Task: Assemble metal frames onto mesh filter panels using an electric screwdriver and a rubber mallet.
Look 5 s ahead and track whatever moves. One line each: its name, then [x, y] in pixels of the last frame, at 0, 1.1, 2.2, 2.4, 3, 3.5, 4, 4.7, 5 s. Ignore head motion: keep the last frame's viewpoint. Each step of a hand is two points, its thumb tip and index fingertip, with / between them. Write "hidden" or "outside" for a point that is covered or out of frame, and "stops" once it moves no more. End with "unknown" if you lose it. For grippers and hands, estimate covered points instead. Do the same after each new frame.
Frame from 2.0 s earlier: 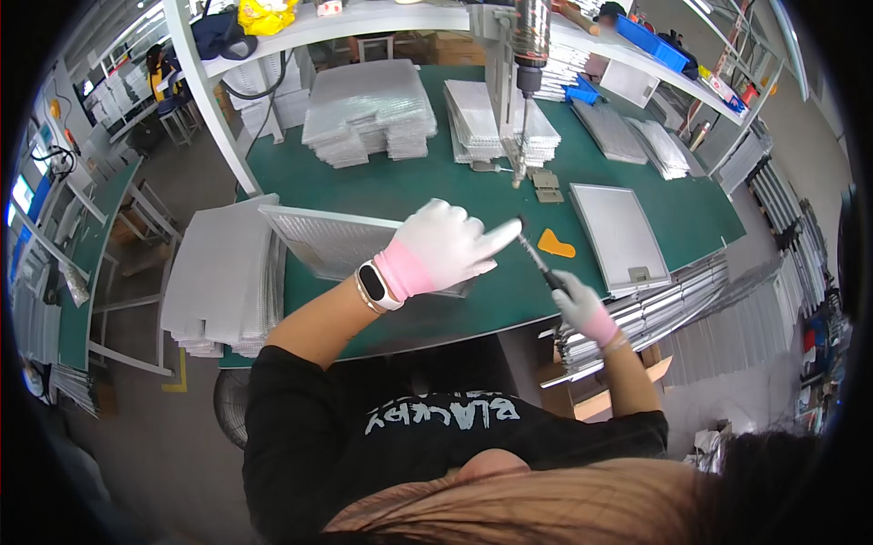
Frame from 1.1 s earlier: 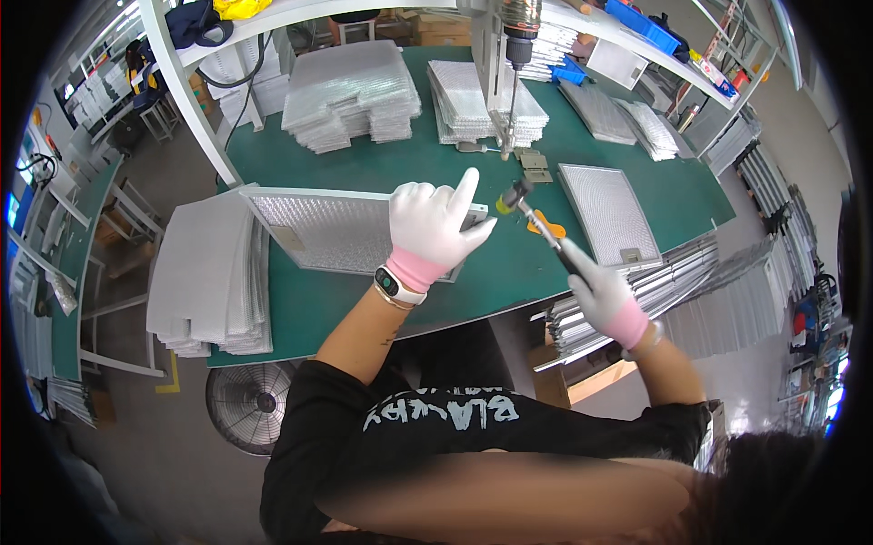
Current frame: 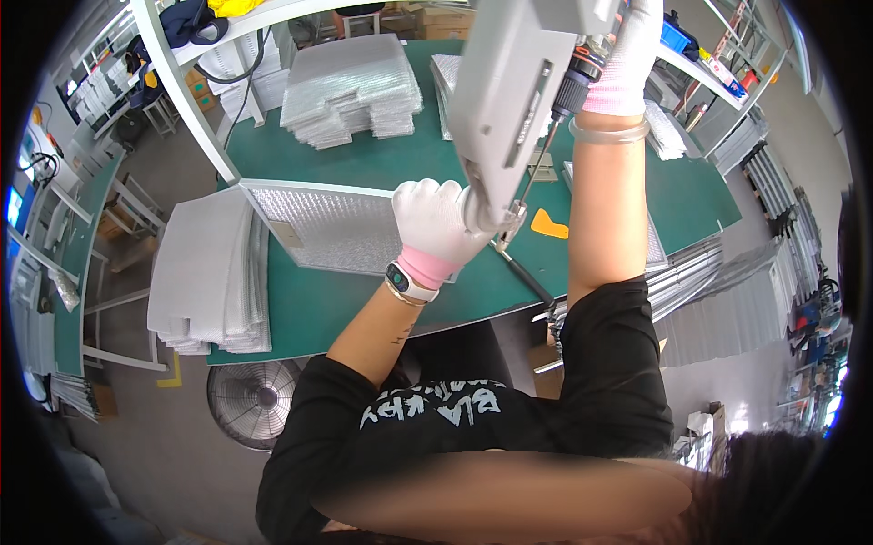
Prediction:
framed mesh filter panel: [349, 229] [350, 229] [351, 233] [347, 245] [376, 330] [432, 358] [442, 370] [449, 366] [452, 369]
orange electric screwdriver with gray feeder: [589, 48] [513, 71] [514, 37] [534, 55] [504, 58] [505, 136] [481, 212] [464, 235] [462, 242]
left hand: [506, 209]/[459, 214] [481, 210]/[481, 204] [483, 224]/[470, 214] [476, 236]/[476, 213] [365, 418]/[365, 413] [424, 317]/[405, 320] [440, 350]/[431, 332] [443, 352]/[430, 333] [444, 353]/[442, 334]
right hand: outside [526, 4]/[491, 30] [549, 51]/[468, 14] [544, 49]/[492, 26] outside [529, 59]/[455, 33] [504, 147]/[448, 99] [460, 232]/[430, 188] [468, 241]/[435, 205]

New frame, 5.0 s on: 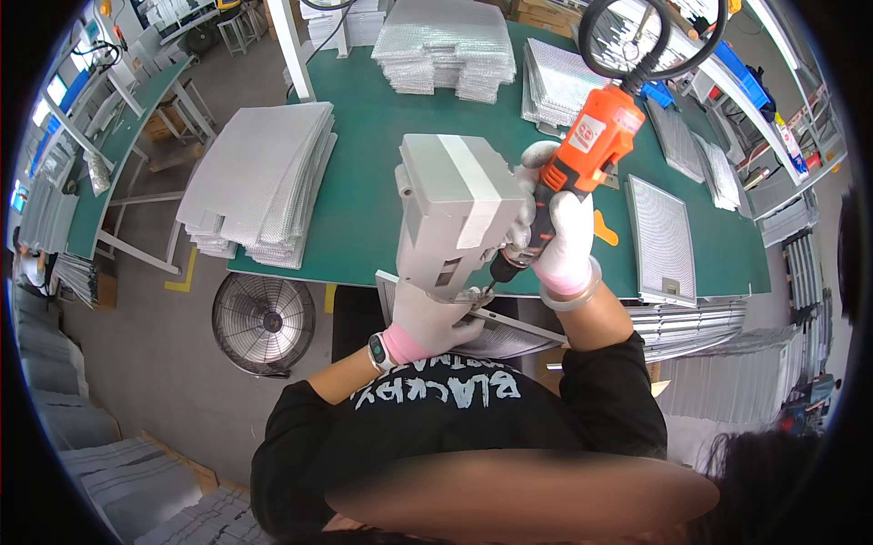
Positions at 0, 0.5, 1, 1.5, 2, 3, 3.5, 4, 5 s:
framed mesh filter panel: [486, 328] [485, 326] [446, 250] [434, 210] [608, 235] [661, 232] stops
orange electric screwdriver with gray feeder: [552, 191] [550, 179] [681, 48] outside stops
notched metal mesh sheet: [256, 172] [256, 172] [256, 172] [256, 172] [257, 164] [316, 126] [415, 213] [427, 214] [434, 195]
notched metal mesh sheet: [445, 26] [445, 26] [445, 26] [445, 26] [445, 26] [445, 26] [448, 25] outside [422, 156]
left hand: [478, 314]/[482, 294] [479, 308]/[476, 289] [448, 189]/[430, 180] [459, 120]/[437, 113] [275, 205]/[241, 179] [297, 234]/[264, 191] [420, 258]/[407, 217] [437, 252]/[414, 215] [363, 228]/[349, 199]
right hand: [557, 192]/[528, 154] [558, 180]/[516, 138] [662, 17]/[669, 2] [620, 119]/[630, 62] [669, 292]/[683, 272] [603, 217]/[614, 205] [480, 44]/[503, 51] [505, 5]/outside [516, 237]/[520, 217]

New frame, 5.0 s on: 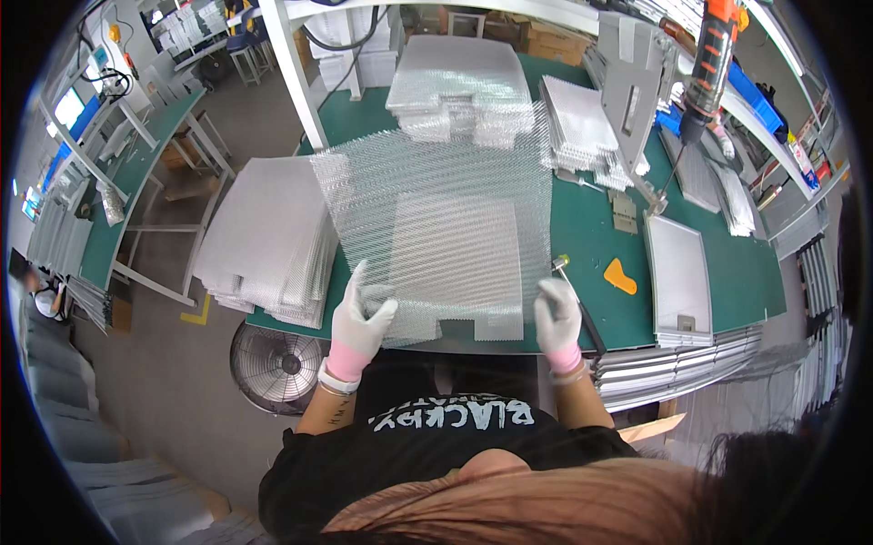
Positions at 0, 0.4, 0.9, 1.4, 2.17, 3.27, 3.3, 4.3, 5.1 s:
notched metal mesh sheet: [443, 225] [459, 261] [455, 265] [455, 266] [460, 256] hidden hidden hidden hidden
notched metal mesh sheet: [580, 120] [580, 120] [580, 120] [580, 120] [573, 118] [462, 241] [461, 242] [463, 253] [465, 279]
small gray-green latch: hidden [623, 207] [623, 207] [623, 207] [623, 207] [623, 207] [623, 207] [623, 207] [501, 365]
left hand: [385, 296]/[369, 261] [408, 289]/[387, 257] [410, 289]/[394, 259] [406, 290]/[391, 260] [410, 286]/[405, 258] [415, 284]/[392, 253] [417, 285]/[394, 250] [418, 295]/[413, 251] [435, 355]/[445, 360]
right hand: [537, 297]/[540, 278] [514, 319]/[522, 295] [508, 319]/[516, 294] [509, 318]/[516, 298] [585, 121]/[599, 117] [520, 287]/[550, 246] [517, 288]/[546, 248] [598, 228]/[600, 216] [503, 369]/[503, 358]

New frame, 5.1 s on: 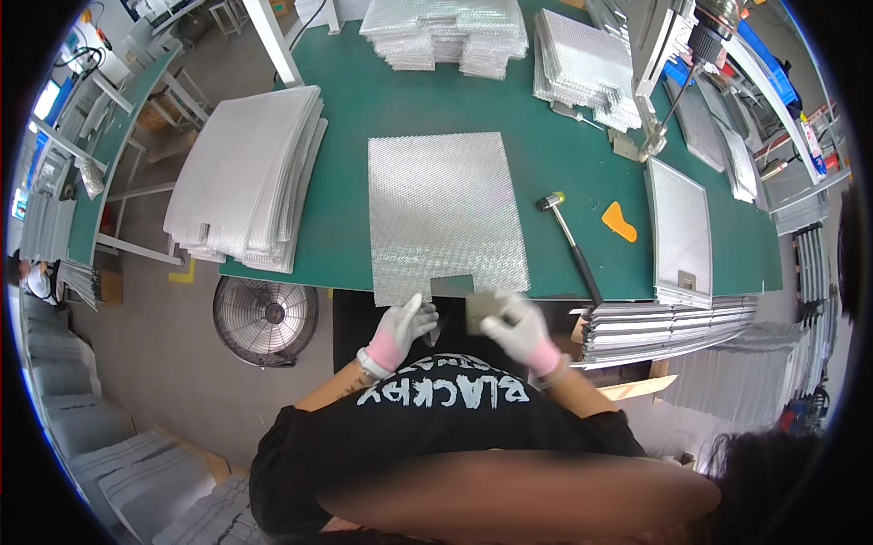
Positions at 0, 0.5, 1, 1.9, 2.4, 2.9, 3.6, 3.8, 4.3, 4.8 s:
notched metal mesh sheet: [446, 215] [439, 228] [437, 232] [440, 226] [452, 250] [456, 203] [454, 200] [454, 200] [454, 200] [440, 192]
small gray-green latch: [484, 312] [451, 318] [440, 313] [452, 314] [491, 323] [464, 265] [464, 265] [464, 265] [464, 265] [454, 251]
aluminum frame strip: hidden hidden hidden hidden hidden [634, 325] [535, 313] [462, 339] [542, 393] [521, 367]
left hand: [415, 299]/[426, 304] [413, 305]/[425, 309] [431, 313]/[441, 327] [460, 282]/[474, 235] [482, 303]/[493, 268] [468, 244]/[483, 219] [429, 314]/[445, 303] [181, 323]/[218, 324] [386, 308]/[399, 317] [397, 191]/[367, 173]
right hand: [488, 315]/[488, 303] [454, 317]/[443, 310] [451, 311]/[446, 317] [466, 305]/[449, 314] [493, 307]/[489, 304] [527, 315]/[530, 301] [428, 357]/[426, 353] [605, 334]/[577, 315] [627, 195]/[614, 200] [501, 209]/[513, 197]

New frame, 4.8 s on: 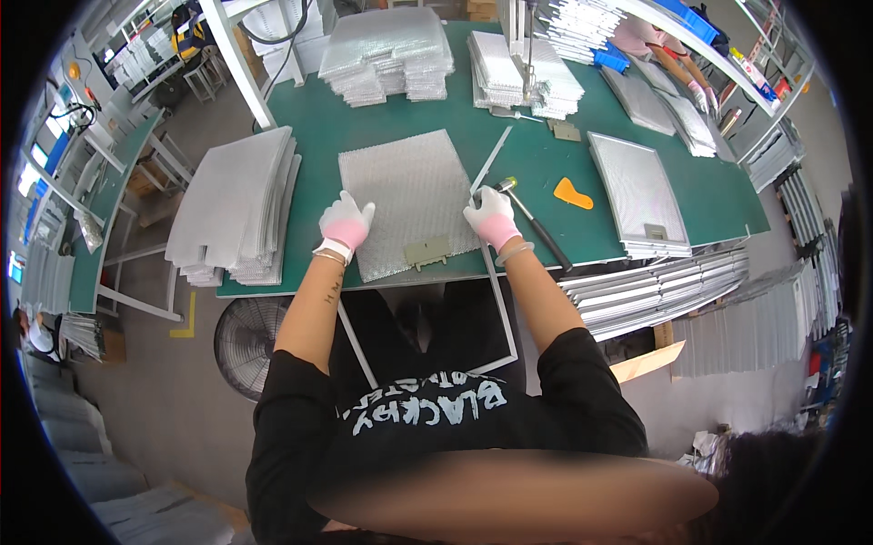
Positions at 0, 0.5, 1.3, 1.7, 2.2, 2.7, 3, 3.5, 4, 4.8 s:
notched metal mesh sheet: [406, 202] [410, 201] [407, 174] [398, 181] [388, 183] [416, 154] [396, 152] [340, 26] [369, 50] [389, 183]
small gray-green latch: [427, 252] [407, 255] [400, 222] [399, 227] [398, 232] [430, 224] [409, 243] [358, 151] [384, 164] [390, 237]
aluminum frame strip: [513, 354] [515, 359] [493, 367] [510, 367] [514, 366] [514, 366] [509, 356] [465, 254] [463, 240] [458, 231]
left hand: [369, 207]/[342, 196] [436, 274]/[449, 279] [457, 211]/[466, 212] [461, 214]/[472, 214] [331, 238]/[341, 229] [352, 240]/[324, 204] [309, 270]/[316, 272] [248, 175]/[254, 156] [306, 179]/[304, 166] [312, 204]/[308, 184]
right hand: [464, 209]/[475, 198] [477, 229]/[483, 219] [479, 265]/[484, 239] [476, 233]/[475, 214] [460, 215]/[466, 216] [499, 213]/[501, 213] [494, 225]/[487, 202] [462, 125]/[478, 136] [462, 148]/[468, 149] [471, 171]/[474, 154]

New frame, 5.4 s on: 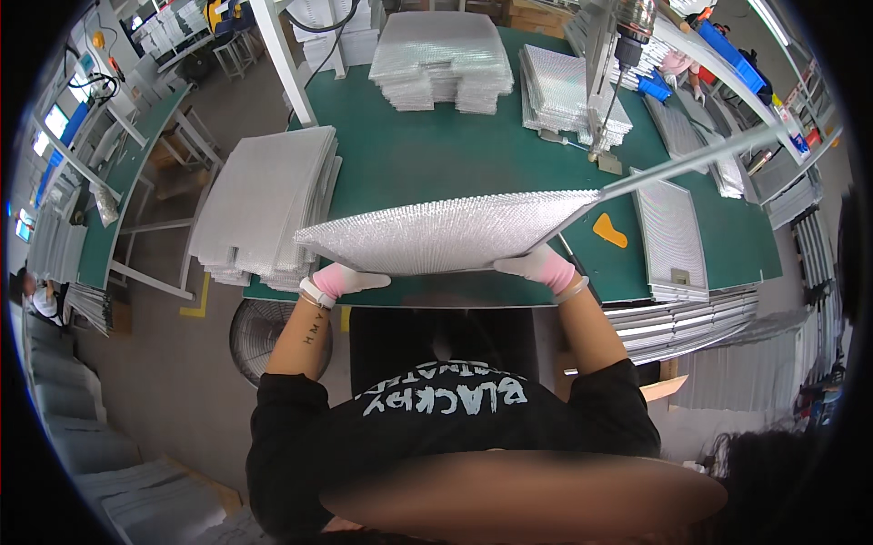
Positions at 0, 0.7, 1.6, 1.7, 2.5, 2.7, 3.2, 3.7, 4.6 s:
notched metal mesh sheet: [443, 234] [439, 218] [452, 360] [451, 348] [452, 323] [451, 255] [454, 310] [464, 354] [446, 228]
small gray-green latch: [439, 266] [439, 268] [448, 285] [452, 276] [437, 263] [438, 268] [440, 278] [442, 284] [438, 263]
aluminum frame strip: [518, 256] [508, 266] [506, 268] [510, 263] [500, 247] [564, 247] [506, 262] [508, 269] [503, 257]
left hand: [386, 284]/[389, 250] [334, 210]/[338, 194] [427, 319]/[440, 289] [406, 311]/[433, 294] [338, 370]/[358, 365] [354, 260]/[353, 258] [361, 348]/[378, 328] [379, 302]/[388, 286] [337, 216]/[334, 201]
right hand: [497, 265]/[488, 235] [542, 189]/[544, 188] [563, 396]/[566, 385] [562, 383]/[571, 369] [576, 357]/[581, 318] [488, 282]/[582, 253] [518, 274]/[526, 256] [535, 306]/[544, 281] [561, 233]/[599, 203]

